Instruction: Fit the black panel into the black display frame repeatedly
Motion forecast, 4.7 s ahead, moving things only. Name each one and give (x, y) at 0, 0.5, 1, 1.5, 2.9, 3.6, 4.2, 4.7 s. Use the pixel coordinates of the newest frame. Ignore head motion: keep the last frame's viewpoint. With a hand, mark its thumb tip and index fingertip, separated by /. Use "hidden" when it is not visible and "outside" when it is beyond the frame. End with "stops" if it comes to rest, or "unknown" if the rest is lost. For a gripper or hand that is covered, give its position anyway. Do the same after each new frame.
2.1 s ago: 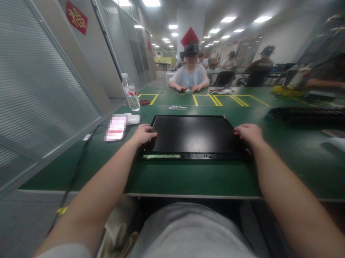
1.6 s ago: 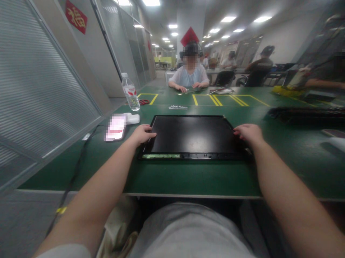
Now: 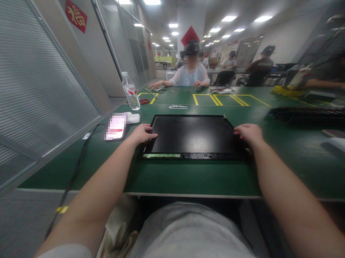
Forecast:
left hand: (158, 137)/(155, 132) (159, 137)/(155, 133) (157, 137)/(155, 131) (155, 134)/(151, 127) (150, 124)/(148, 121) (157, 122)/(154, 121) (155, 123)/(152, 127) (160, 125)/(153, 124)

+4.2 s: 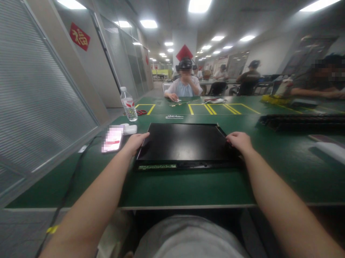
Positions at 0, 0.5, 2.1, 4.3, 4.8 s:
flat black panel: (185, 142) (185, 141) (247, 115) hidden (203, 125)
left hand: (152, 134)/(149, 137) (157, 136)/(150, 135) (147, 145)/(150, 140) (145, 139)/(148, 137) (125, 127)/(114, 117)
right hand: (228, 139)/(226, 140) (228, 138)/(226, 138) (258, 126)/(259, 122) unknown

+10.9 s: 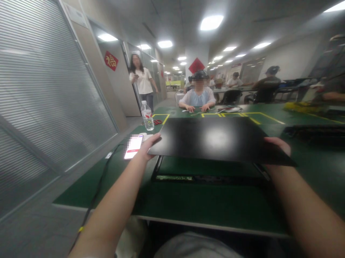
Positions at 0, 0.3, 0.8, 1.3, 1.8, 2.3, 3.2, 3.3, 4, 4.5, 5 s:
flat black panel: (211, 138) (197, 141) (196, 144) (196, 145) (197, 148) (197, 151) (198, 149) (198, 148) (200, 152) (200, 155) (201, 155)
left hand: (162, 134)/(163, 135) (155, 135)/(156, 134) (159, 138)/(161, 135) (159, 140)/(160, 137) (163, 142)/(164, 139) (161, 142)/(162, 140) (161, 142)/(163, 141) (162, 142)/(163, 140) (163, 147)/(166, 147) (164, 150)/(166, 150) (168, 147)/(167, 152)
right hand: (262, 139)/(264, 135) (245, 146)/(242, 144) (246, 146)/(245, 145) (248, 144)/(244, 143) (251, 144)/(244, 145) (249, 143)/(244, 147) (250, 145)/(246, 148) (250, 145)/(246, 148) (251, 145)/(249, 149) (251, 147)/(248, 150) (248, 149)/(247, 153)

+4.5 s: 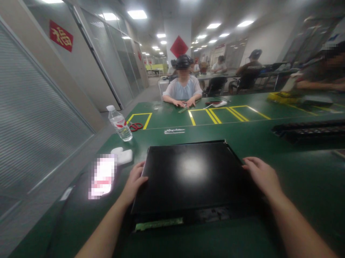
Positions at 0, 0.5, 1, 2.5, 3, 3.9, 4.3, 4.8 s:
right hand: (246, 161)/(242, 162) (243, 163)/(241, 165) (244, 164)/(241, 164) (236, 168)/(234, 168) (243, 165)/(238, 163) (243, 165)/(238, 163) (243, 162)/(237, 161) (240, 165)/(239, 167)

